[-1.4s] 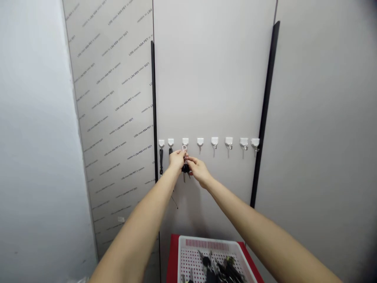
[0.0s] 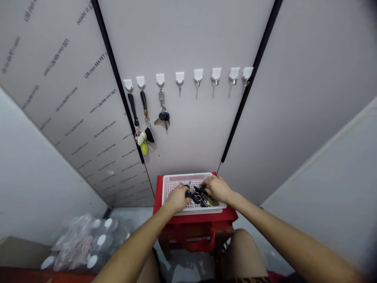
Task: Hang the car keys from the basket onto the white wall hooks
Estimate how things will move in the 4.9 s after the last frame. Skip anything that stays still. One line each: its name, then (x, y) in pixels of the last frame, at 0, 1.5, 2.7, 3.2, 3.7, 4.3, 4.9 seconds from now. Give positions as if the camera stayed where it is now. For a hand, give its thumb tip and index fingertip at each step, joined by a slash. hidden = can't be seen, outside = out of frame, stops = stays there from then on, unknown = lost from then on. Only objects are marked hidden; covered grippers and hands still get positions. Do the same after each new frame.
key ring with gold charm: (211, 200) (202, 194) (197, 162) (177, 105) (180, 108) (181, 111) (181, 111)
left hand: (189, 200)/(189, 192) (197, 198)/(199, 188) (201, 168)/(201, 165) (177, 105)/(179, 106) (176, 116)/(177, 114) (181, 175)/(184, 171) (180, 194)/(184, 187)
right hand: (206, 189)/(204, 187) (205, 196)/(201, 185) (197, 148)/(199, 151) (182, 84)/(182, 86) (185, 96)/(182, 93) (195, 192)/(190, 188) (192, 193)/(191, 195)

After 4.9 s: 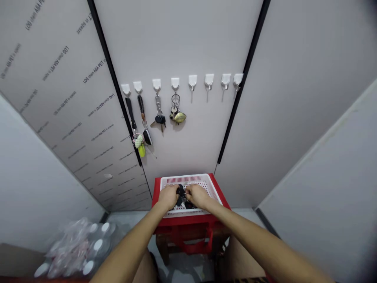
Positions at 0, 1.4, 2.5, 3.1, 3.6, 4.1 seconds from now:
small bunch of black keys: (182, 193) (191, 104) stops
black keys with round fob: hidden hidden (179, 192) (178, 195) (183, 180) (199, 132)
left hand: (177, 195)/(181, 189) (189, 107)/(190, 103) (172, 184)/(176, 179) (174, 190)/(178, 183) (186, 185)/(190, 177) (201, 136)/(203, 133)
right hand: (188, 195)/(188, 196) (195, 93)/(193, 93) (184, 199)/(180, 193) (185, 198)/(179, 194) (187, 176)/(184, 174) (205, 120)/(204, 125)

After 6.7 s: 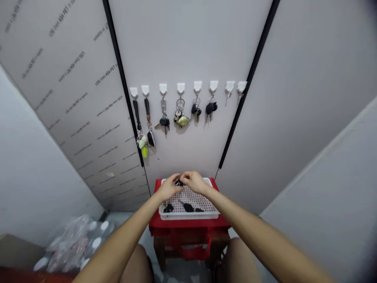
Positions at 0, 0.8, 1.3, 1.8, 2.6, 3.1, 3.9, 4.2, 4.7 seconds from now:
bunch of black and silver keys: (178, 182) (233, 96) (225, 106) stops
black car key with fob: (189, 208) (189, 208) (189, 208) (189, 208) (189, 204) (197, 174) (227, 134) (244, 104) (240, 106)
left hand: (182, 189)/(182, 177) (234, 102)/(235, 102) (232, 118)/(231, 114) unknown
right hand: (182, 180)/(181, 184) (237, 89)/(233, 94) (237, 101)/(231, 100) (203, 201)/(201, 194) (194, 205)/(191, 200) (199, 184)/(196, 179) (232, 124)/(230, 129) (250, 93)/(246, 98) (244, 97)/(241, 104)

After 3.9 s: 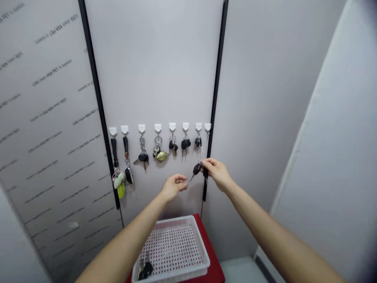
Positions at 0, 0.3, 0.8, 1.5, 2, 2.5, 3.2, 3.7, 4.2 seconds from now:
black strap keychain with green charms: (118, 175) (118, 175) (118, 175) (118, 175) (118, 175) (115, 155) (105, 172) (96, 140) (108, 131)
car fob with leather strap: (128, 165) (128, 165) (128, 165) (128, 165) (128, 165) (127, 156) (116, 155) (108, 127) (118, 116)
keys with silver clip: (143, 157) (143, 157) (143, 157) (143, 157) (143, 157) (142, 156) (140, 142) (140, 152) (140, 138)
black car key with fob: (200, 169) (211, 142) (208, 143) stops
left hand: (188, 185)/(186, 181) (198, 173)/(197, 169) (183, 181)/(183, 177) (150, 162)/(128, 137) (146, 171)/(130, 149) (130, 163)/(112, 156) (105, 138)/(107, 139) (93, 107)/(97, 111) (100, 101)/(105, 106)
right hand: (202, 162)/(201, 165) (213, 134)/(211, 137) (210, 136)/(209, 141) (173, 170)/(187, 141) (156, 171)/(163, 148) (135, 157)/(141, 150) (137, 142)/(142, 144) (139, 152)/(144, 152) (142, 138)/(145, 139)

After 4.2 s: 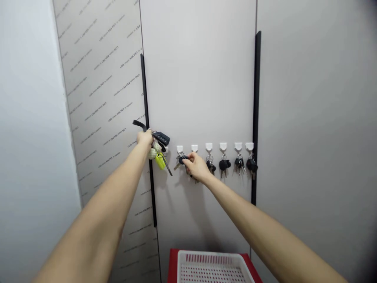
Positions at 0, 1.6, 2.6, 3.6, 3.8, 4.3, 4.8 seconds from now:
black strap keychain with green charms: (155, 153) (243, 280) outside stops
keys with silver clip: (182, 160) hidden (219, 272) stops
key ring with gold charm: (198, 173) (198, 173) (198, 172) (198, 172) (201, 174) (190, 158) (191, 166)
black keys with round fob: (224, 164) (224, 164) (223, 164) (228, 160) (231, 162) (229, 143) (219, 158)
left hand: (151, 129)/(154, 132) outside/(234, 266) (198, 173)/(197, 174) (195, 164)/(197, 169) (200, 166)/(199, 170) (192, 150)/(190, 152) (193, 156)/(191, 159)
right hand: (184, 160)/(186, 160) (241, 247)/(228, 242) (219, 168)/(225, 158) (223, 165)/(225, 157) (227, 164)/(227, 158) (226, 147)/(225, 140) (212, 159)/(220, 154)

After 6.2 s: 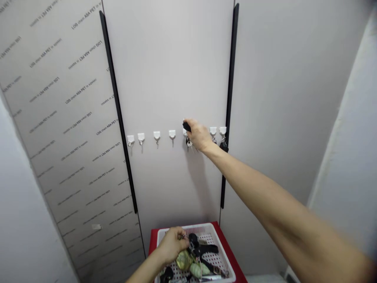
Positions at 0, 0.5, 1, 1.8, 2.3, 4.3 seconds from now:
key ring with gold charm: (184, 258) (184, 266) (186, 272) (187, 280) hidden (174, 241)
black keys with round fob: (187, 127) (194, 124) (191, 124) (184, 124) (193, 127) hidden
left hand: (191, 244)/(187, 242) (190, 254)/(188, 250) (189, 260)/(189, 254) (193, 277)/(191, 267) (185, 256)/(191, 254) unknown
right hand: (190, 131)/(184, 121) (192, 131)/(191, 121) unknown

